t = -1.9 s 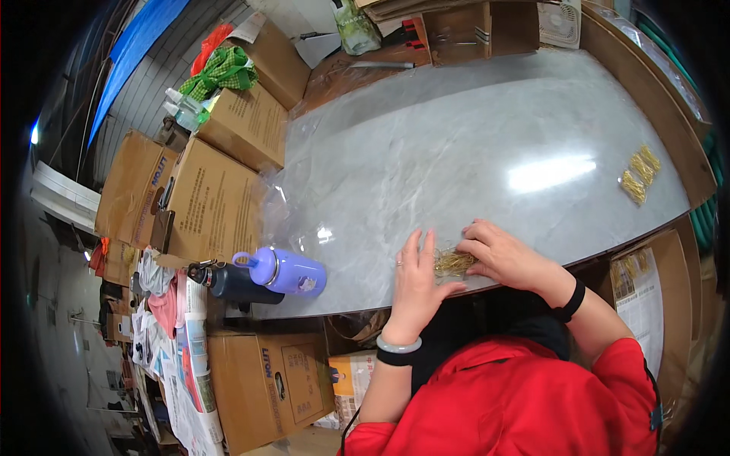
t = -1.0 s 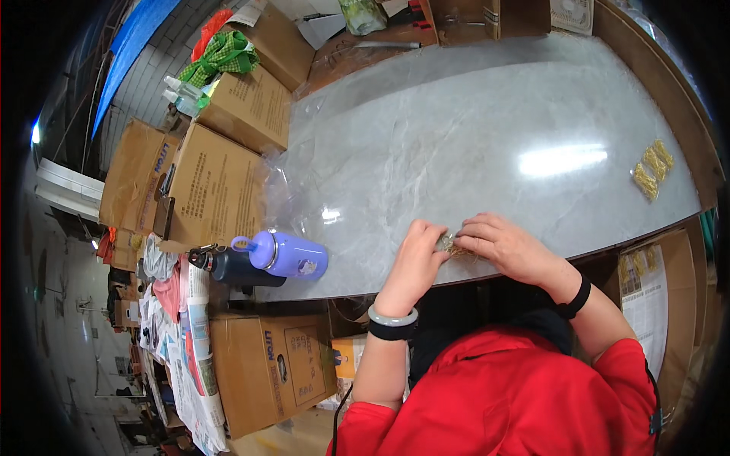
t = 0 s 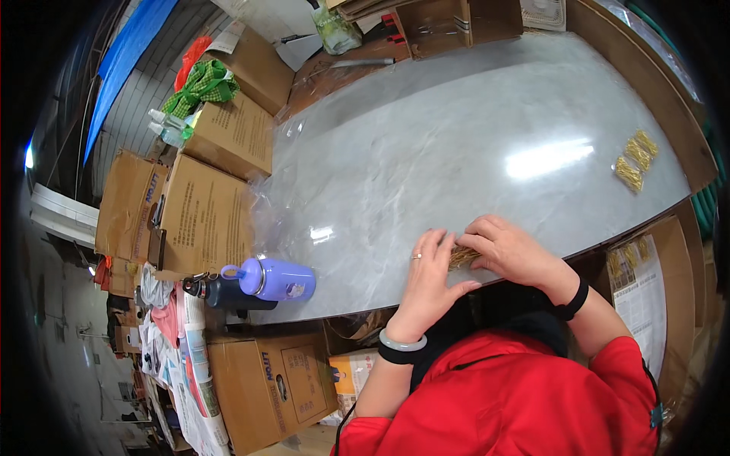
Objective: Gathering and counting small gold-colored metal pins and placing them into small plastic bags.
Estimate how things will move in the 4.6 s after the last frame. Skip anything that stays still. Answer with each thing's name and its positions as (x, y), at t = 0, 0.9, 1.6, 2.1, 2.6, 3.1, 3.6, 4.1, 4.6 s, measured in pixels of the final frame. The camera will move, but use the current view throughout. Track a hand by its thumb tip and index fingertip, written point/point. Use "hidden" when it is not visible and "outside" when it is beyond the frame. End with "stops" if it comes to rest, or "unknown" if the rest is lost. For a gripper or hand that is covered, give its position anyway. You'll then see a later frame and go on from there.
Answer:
small bunch of gold pins: (462, 255) (462, 253) (471, 253) (458, 257) (454, 259) (469, 239) (468, 242) (468, 242) (479, 227)
clear plastic tray: hidden hidden hidden hidden hidden hidden hidden (304, 211) (362, 202)
clear plastic tray: hidden hidden hidden hidden hidden hidden hidden (310, 181) (387, 206)
left hand: (469, 274)/(452, 233) (455, 265)/(447, 227) (460, 266)/(463, 244) (459, 264)/(455, 241) (453, 272)/(437, 248) (359, 218)/(349, 212) (269, 191)/(242, 223) (322, 174)/(304, 184) (368, 218)/(363, 204)
right hand: (476, 267)/(460, 241) (475, 269)/(464, 229) (491, 271)/(483, 234) (474, 268)/(463, 242) (481, 267)/(467, 240) (493, 242)/(477, 223) (488, 243)/(477, 229) (489, 243)/(479, 228) (498, 234)/(487, 208)

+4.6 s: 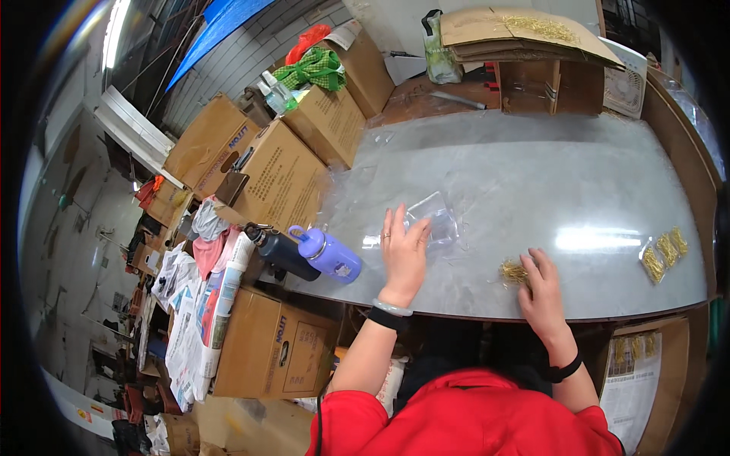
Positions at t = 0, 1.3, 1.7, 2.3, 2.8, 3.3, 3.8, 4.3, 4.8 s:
small bunch of gold pins: (513, 271) (523, 235) (523, 235) (523, 235) (523, 235) (523, 235) (504, 244) (517, 268) (505, 269)
clear plastic tray: hidden (468, 305) (448, 307) (454, 315) (459, 312) (411, 288) (452, 271) (476, 279) (458, 293)
clear plastic tray: hidden hidden (484, 298) (493, 162) stops
clear plastic tray: (424, 219) (400, 233) stops
left hand: (427, 232)/(427, 220) (465, 307)/(463, 283) (436, 299)/(438, 280) (447, 305)/(453, 287) (451, 311)/(446, 307) (398, 278)/(407, 280) (442, 259)/(454, 254) (449, 268)/(462, 268) (448, 274)/(454, 279)
right hand: (527, 283)/(525, 257) (482, 317)/(482, 310) (496, 297)/(494, 292) (455, 324)/(452, 323) (463, 327)/(459, 319) (509, 209)/(520, 191) (496, 260)/(504, 232) (523, 294)/(524, 244) (516, 294)/(513, 257)

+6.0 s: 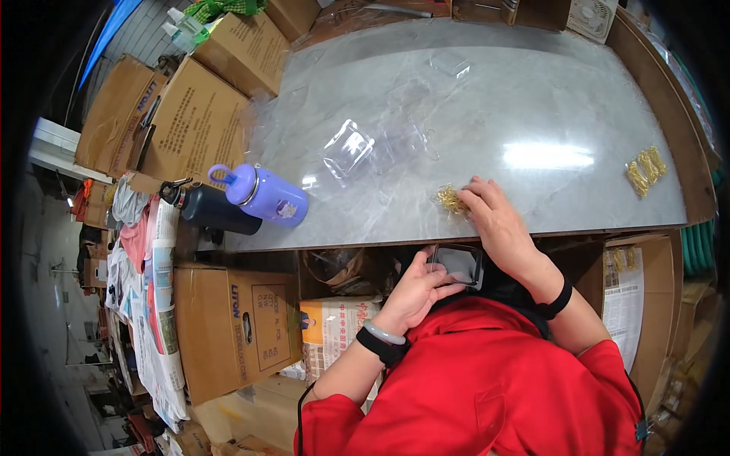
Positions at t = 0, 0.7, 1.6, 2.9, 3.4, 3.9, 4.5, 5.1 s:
small bunch of gold pins: (453, 201) (440, 269) (475, 201) (475, 200) (477, 201) (464, 205) (457, 201) (466, 206)
clear plastic tray: (457, 266) (444, 268) (472, 208) (468, 206) (469, 207) (458, 209) (446, 210) (456, 213)
left hand: (445, 270)/(441, 248) (446, 281)/(448, 251) (464, 228)/(449, 184) (467, 220)/(456, 184) (468, 221)/(460, 185) (469, 226)/(453, 182) (471, 231)/(438, 176) (476, 231)/(438, 172)
right hand: (474, 216)/(462, 190) (469, 280)/(446, 262) (503, 208)/(492, 168) (498, 197)/(496, 187) (488, 204)/(490, 196) (478, 200)/(481, 185) (451, 207)/(453, 191) (463, 201)/(463, 193)

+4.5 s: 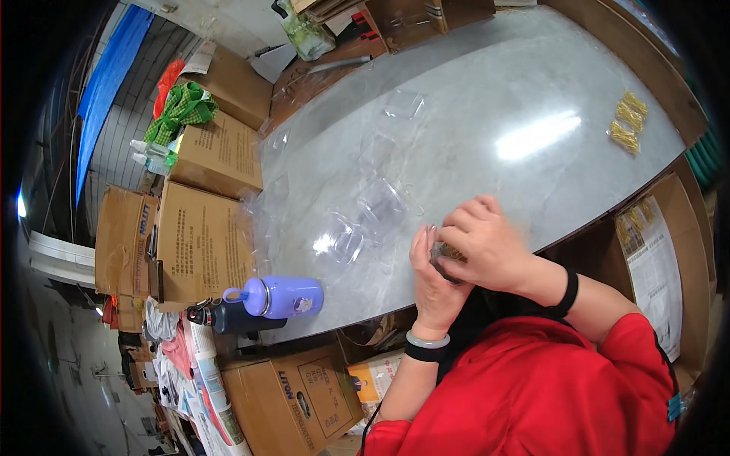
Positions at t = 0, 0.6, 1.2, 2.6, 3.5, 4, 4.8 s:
small bunch of gold pins: (451, 253) (462, 254) hidden (458, 250) (467, 241) (473, 236) (459, 232)
clear plastic tray: (446, 260) (457, 259) (450, 265) (454, 256) (449, 258) (474, 236) (461, 231)
left hand: (478, 266)/(427, 233) (483, 265)/(426, 228) (475, 259)/(426, 228) (479, 258)/(423, 228) (477, 259)/(426, 226) (480, 256)/(454, 228) (451, 247)/(442, 227)
right hand: (450, 255)/(447, 241) (460, 245)/(457, 238) (452, 254)/(450, 240) (463, 246)/(463, 241) (454, 251)/(448, 244) (501, 238)/(499, 221) (483, 224)/(475, 214)

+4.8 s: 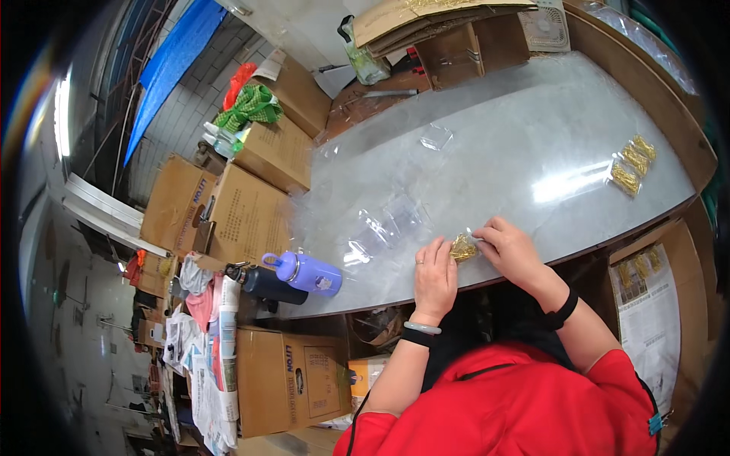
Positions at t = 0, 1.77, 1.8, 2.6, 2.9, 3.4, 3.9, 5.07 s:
small bunch of gold pins: (462, 247) (448, 261) (449, 261) (429, 255) (434, 246) (400, 244) stops
clear plastic tray: (463, 247) (447, 262) (448, 262) (429, 255) (435, 245) (400, 243) stops
flat cardboard sheet: (439, 9) (439, 9) (439, 9) (439, 9) (439, 9) (439, 9) (436, 6) (460, 34)
large pile of gold pins: (439, 3) (439, 3) (439, 3) (439, 3) (439, 3) (439, 3) (439, 3) (509, 66)
left hand: (453, 259)/(449, 242) (463, 281)/(420, 235) (461, 279)/(420, 236) (454, 264)/(425, 240) (463, 270)/(433, 235) (426, 265)/(396, 246) (426, 276)/(396, 254) (425, 268)/(402, 249)
right hand: (482, 243)/(476, 234) (465, 281)/(455, 245) (464, 283)/(454, 247) (445, 255)/(431, 230) (441, 150)/(435, 130) (404, 144)/(400, 129) (455, 6)/(460, 11) (497, 79)/(497, 70)

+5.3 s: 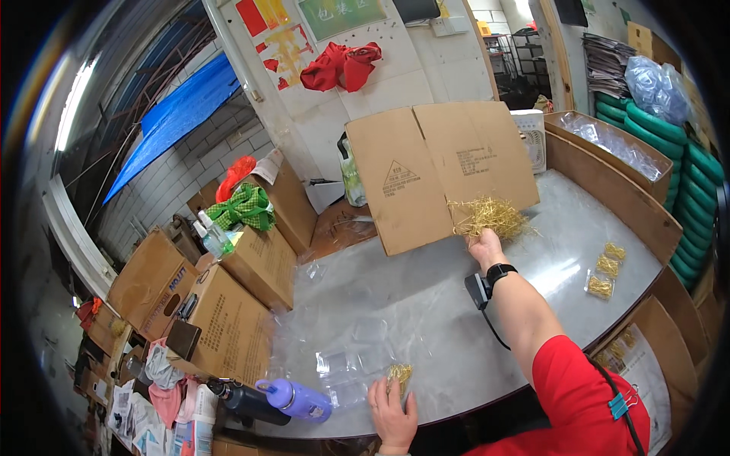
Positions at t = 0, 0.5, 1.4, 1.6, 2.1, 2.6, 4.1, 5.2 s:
flat cardboard sheet: (440, 171) (434, 179) (406, 218) (393, 224) (471, 297) (601, 336) hidden hidden
large pile of gold pins: (490, 218) (502, 231) (469, 279) (453, 304) (453, 304) (453, 304) (439, 289) (459, 286)
left hand: (411, 397)/(396, 381) (413, 397)/(390, 378) (362, 310)/(358, 301) (352, 335)/(346, 325) (396, 389)/(390, 373) (529, 420)/(541, 413) (458, 338)/(436, 316) (473, 400)/(470, 398)
right hand: (475, 222)/(473, 213) (479, 232)/(477, 226) (461, 281)/(462, 285) (464, 260)/(461, 261) (604, 173)/(584, 154) (607, 427)/(638, 356) (571, 312)/(562, 301) (499, 290)/(487, 273)

